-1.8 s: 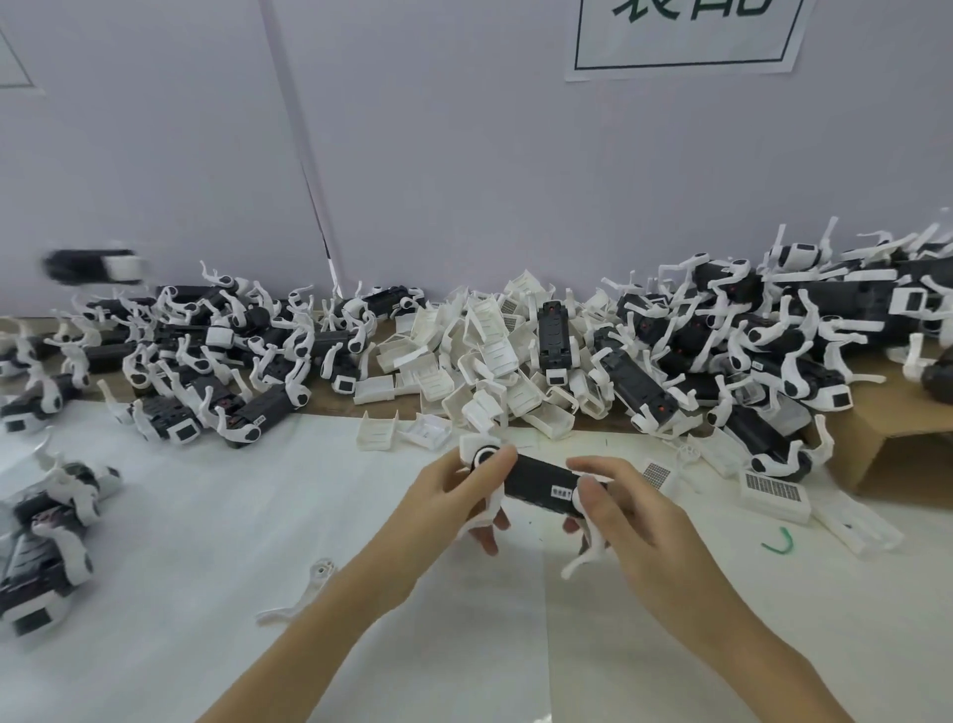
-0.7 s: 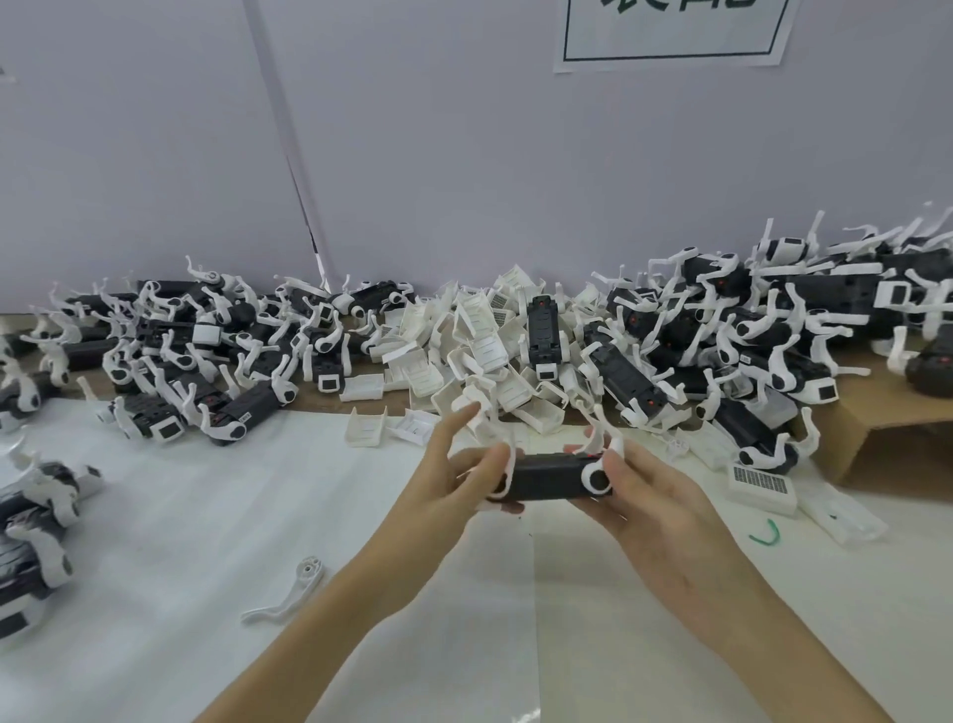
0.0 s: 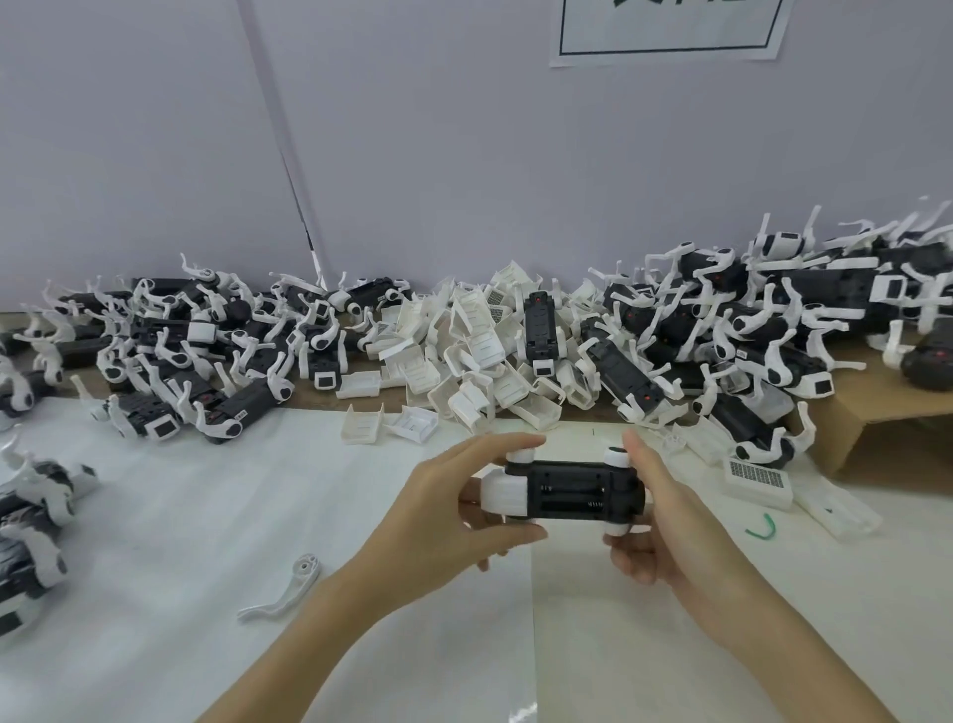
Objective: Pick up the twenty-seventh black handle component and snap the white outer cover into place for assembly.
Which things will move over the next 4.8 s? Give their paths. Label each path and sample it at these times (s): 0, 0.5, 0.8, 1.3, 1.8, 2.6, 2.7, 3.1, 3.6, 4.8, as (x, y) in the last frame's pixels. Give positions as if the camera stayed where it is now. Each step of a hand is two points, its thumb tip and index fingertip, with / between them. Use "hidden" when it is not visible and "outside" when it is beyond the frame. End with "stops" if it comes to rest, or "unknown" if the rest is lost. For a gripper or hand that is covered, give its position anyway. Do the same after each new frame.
black toy body with white legs: (566, 492) (535, 457) (559, 471) (520, 485) (496, 486) (475, 474) (482, 482) (507, 502) (512, 514) (535, 484)
white cover with grid pattern: (642, 469) (642, 469) (642, 469) (642, 469) (619, 475) (587, 484) (589, 483) (587, 473) (542, 509) (542, 510)
left hand: (538, 533)/(540, 437) (507, 451)/(503, 455) (513, 453)/(521, 459) (495, 417)/(503, 443) (497, 441)/(467, 421) (460, 415)/(452, 407) (464, 409)/(465, 414) (457, 424)/(488, 441) (492, 444)/(503, 454) (534, 484)/(524, 433)
right hand: (622, 435)/(586, 489) (567, 487)/(567, 440) (574, 511)/(567, 527) (561, 493)/(537, 485) (668, 518)/(599, 451) (586, 474)/(582, 444) (599, 457)/(582, 442) (574, 466)/(566, 463) (526, 519)/(510, 482) (550, 512)/(552, 491)

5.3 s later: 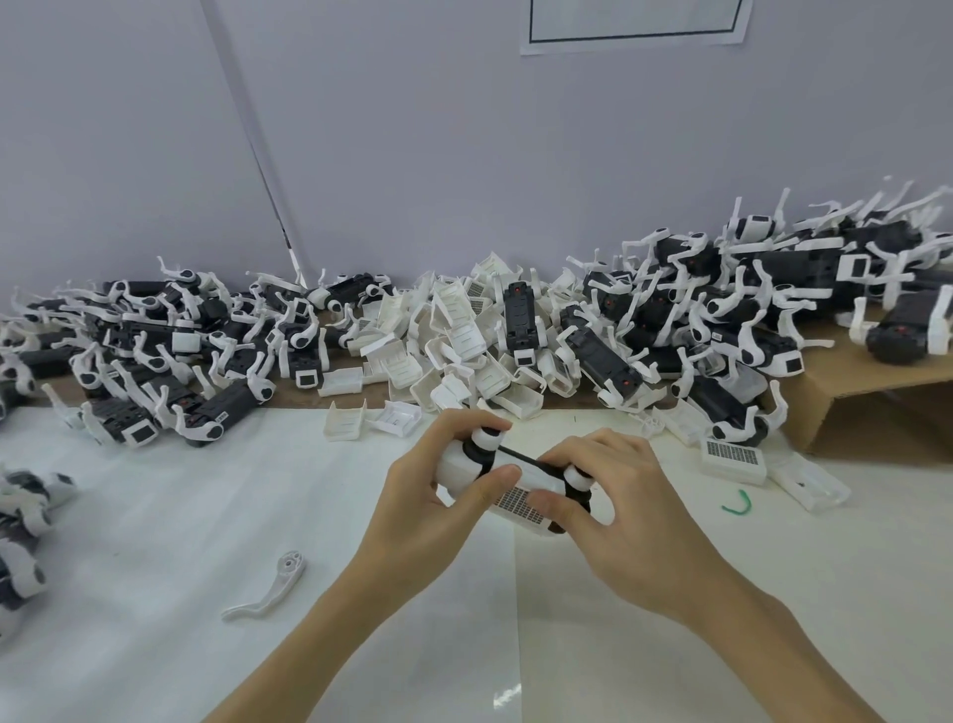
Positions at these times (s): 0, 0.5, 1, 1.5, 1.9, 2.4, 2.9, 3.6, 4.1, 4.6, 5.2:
black toy body with white legs: (515, 473) (540, 483) (528, 478) (521, 474) (515, 454) (519, 436) (530, 488) (529, 488) (523, 501) stops
white cover with grid pattern: (523, 498) (544, 460) (534, 460) (527, 456) (514, 437) (520, 413) (527, 494) (535, 489) (533, 505) (537, 506) (542, 511)
left hand: (508, 465)/(502, 427) (527, 487)/(521, 435) (518, 483)/(512, 439) (516, 480)/(508, 437) (509, 462)/(488, 421) (540, 521)/(539, 434) (519, 478)/(479, 394) (516, 495)/(498, 444) (514, 498)/(502, 459) (511, 496)/(506, 451) (515, 488)/(510, 463)
right hand: (528, 494)/(533, 487) (565, 439)/(521, 479) (530, 499)/(533, 453) (524, 496)/(540, 453) (526, 478)/(544, 405) (557, 430)/(517, 462) (565, 487)/(538, 492) (530, 505)/(528, 448) (522, 507)/(527, 497) (521, 503)/(521, 489) (525, 496)/(521, 488)

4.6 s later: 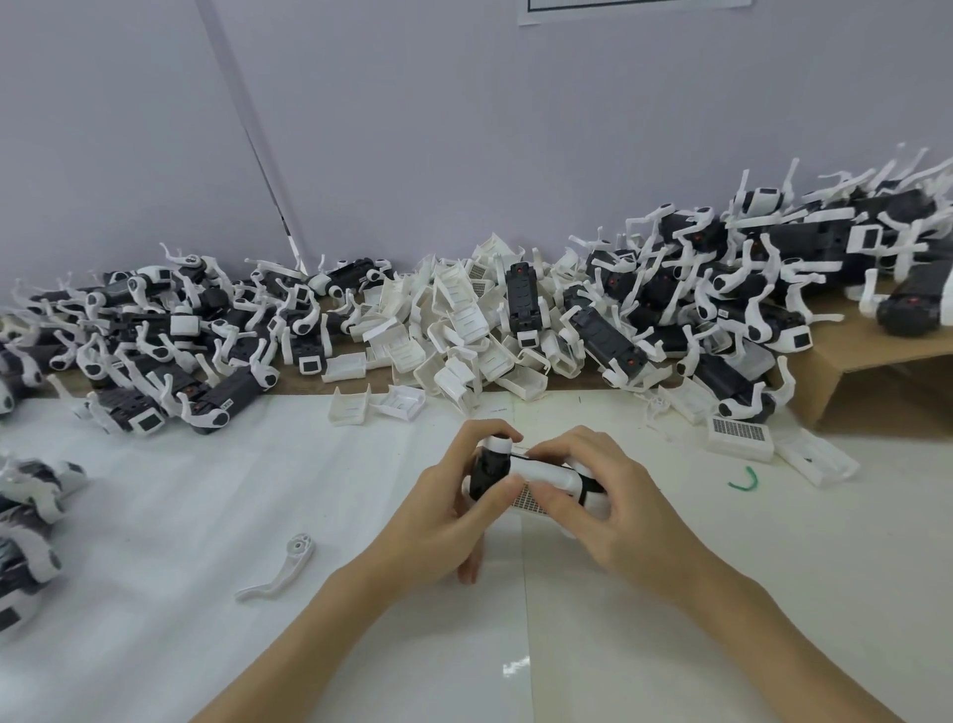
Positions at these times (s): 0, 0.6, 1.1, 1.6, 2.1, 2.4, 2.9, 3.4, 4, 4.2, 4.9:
black toy body with white legs: (533, 480) (537, 481) (540, 470) (563, 428) (493, 473) (495, 474) (453, 457) (447, 457) (448, 457) (449, 455) (487, 488)
white cover with grid pattern: (543, 484) (549, 489) (551, 480) (537, 490) (523, 500) (526, 500) (575, 459) (734, 490) (707, 486) stops
white cover with grid pattern: (740, 437) (740, 437) (740, 437) (740, 437) (740, 437) (740, 437) (740, 437) (725, 428) (722, 439) (675, 413) (526, 455)
left hand: (517, 476)/(511, 432) (521, 468)/(516, 443) (524, 469)/(515, 428) (558, 504)/(567, 426) (527, 440)/(498, 428) (503, 439)/(492, 442) (428, 404)/(431, 424) (428, 403)/(428, 422) (428, 402)/(427, 422) (420, 398)/(426, 418) (449, 412)/(473, 443)
right hand: (527, 483)/(527, 469) (531, 476)/(526, 468) (534, 478)/(527, 445) (567, 419)/(534, 439) (486, 518)/(482, 455) (495, 512)/(486, 466) (551, 475)/(548, 411) (724, 441)/(709, 412) (686, 436)/(707, 420) (676, 371)/(670, 367) (511, 483)/(518, 431)

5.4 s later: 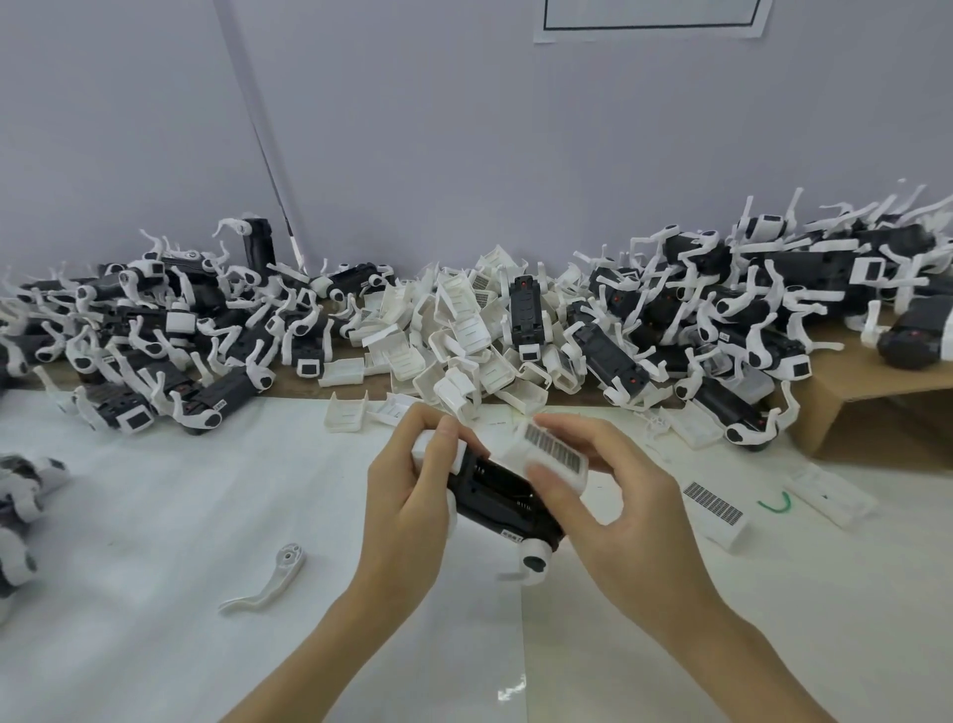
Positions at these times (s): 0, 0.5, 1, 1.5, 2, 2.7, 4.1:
black toy body with white legs: (496, 501) (474, 482) (456, 473) (478, 490) (481, 494) (482, 491) (514, 472)
white cover with grid pattern: (546, 455) (741, 456) (758, 464) stops
white cover with grid pattern: hidden hidden (471, 391) (504, 461) (498, 472) (493, 484) (514, 473)
left hand: (452, 424)/(474, 453) (427, 416)/(444, 445) (411, 408)/(423, 438) (438, 421)/(450, 447) (441, 422)/(455, 449) (458, 425)/(463, 448) (531, 510)/(524, 421)
right hand: (535, 464)/(540, 425) (536, 430)/(532, 412) (490, 391)/(488, 412) (531, 453)/(515, 445) (517, 462)/(493, 452) (486, 511)/(499, 475) (530, 459)/(532, 436)

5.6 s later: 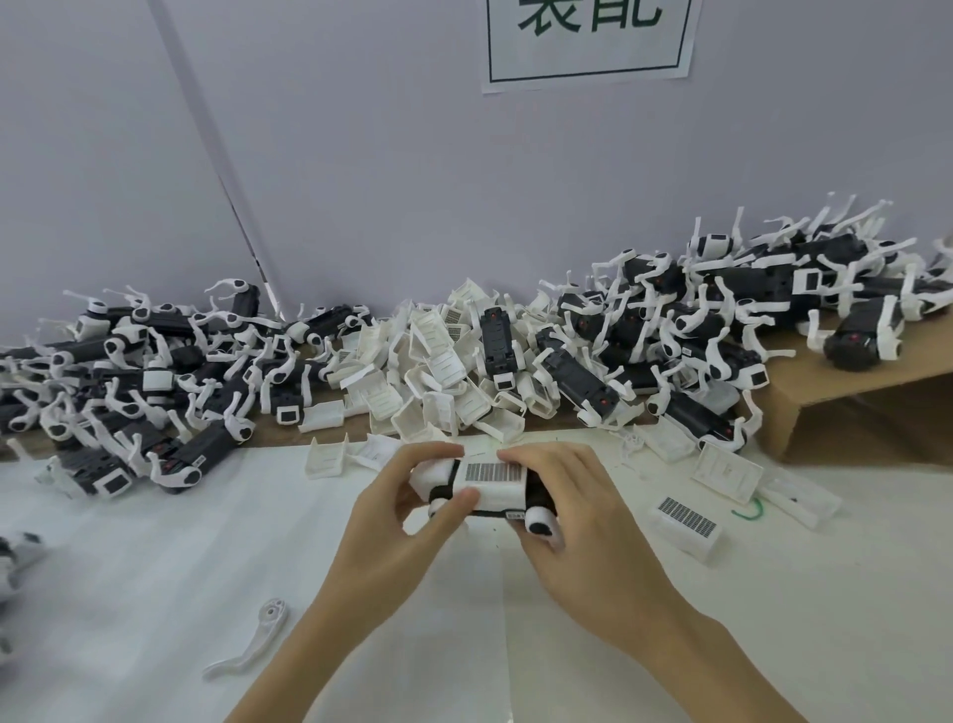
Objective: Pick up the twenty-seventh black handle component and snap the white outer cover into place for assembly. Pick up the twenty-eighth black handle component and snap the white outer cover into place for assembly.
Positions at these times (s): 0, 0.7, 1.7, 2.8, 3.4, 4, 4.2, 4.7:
black toy body with white legs: (485, 489) (480, 501) (852, 186) hidden hidden hidden hidden hidden
white cover with grid pattern: (491, 484) (495, 507) hidden hidden hidden hidden hidden hidden
black toy body with white legs: (204, 449) (204, 449) (204, 449) (253, 396) (514, 483) (512, 503) (522, 486) (512, 475)
left hand: (478, 495)/(463, 450) (483, 479)/(449, 451) (422, 449)/(458, 483) (312, 433)/(306, 382) (517, 526)/(473, 411) (489, 508)/(479, 453) (479, 527)/(481, 447) (471, 460)/(475, 450)
right hand: (509, 523)/(501, 455) (467, 545)/(479, 466) (779, 233)/(722, 278) (542, 463)/(519, 479) (537, 462)/(548, 432) (591, 427)/(522, 482) (602, 412)/(529, 457) (537, 476)/(536, 434)

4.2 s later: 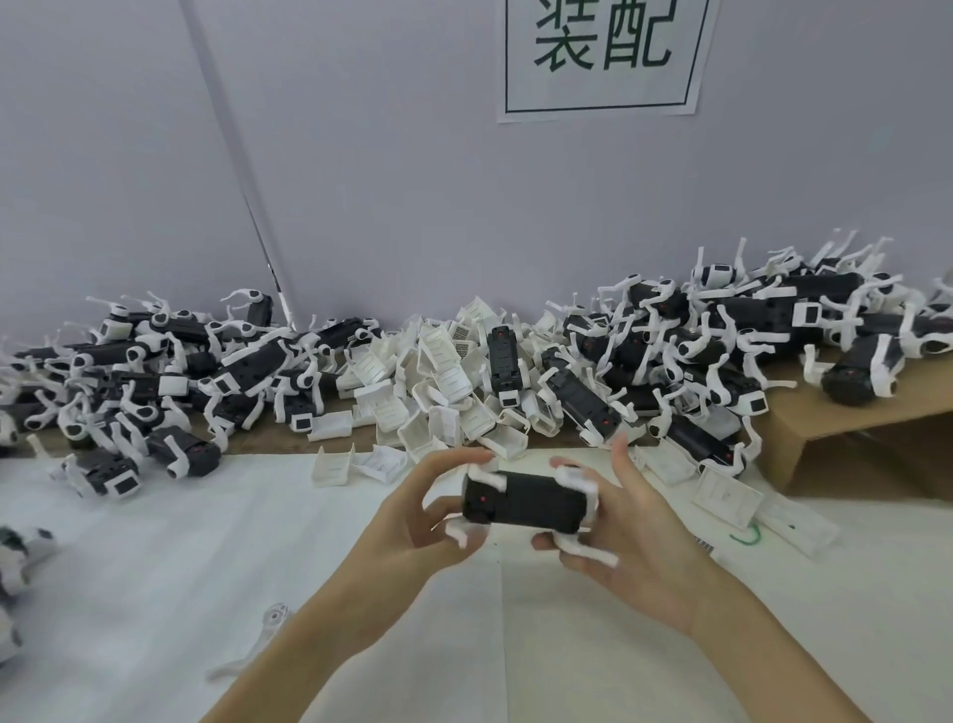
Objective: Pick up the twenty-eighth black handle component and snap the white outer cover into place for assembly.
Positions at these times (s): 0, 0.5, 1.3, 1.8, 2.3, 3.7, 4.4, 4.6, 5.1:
black toy body with white legs: (526, 501) (516, 491) (528, 469) (504, 506) (500, 514) (505, 536) (495, 492) (508, 492) (459, 490)
left hand: (482, 541)/(486, 462) (477, 474)/(480, 464) (557, 572)/(529, 479) (480, 481)/(479, 472) (471, 475)/(479, 514) (489, 494)/(514, 479) (483, 530)/(466, 438) (483, 529)/(477, 441) (461, 493)/(442, 431)
right hand: (604, 432)/(532, 473) (540, 492)/(540, 451) (517, 486)/(506, 488) (525, 501)/(528, 492) (526, 487)/(515, 532) (499, 556)/(486, 497) (528, 530)/(537, 431) (548, 506)/(548, 433) (518, 510)/(507, 472)

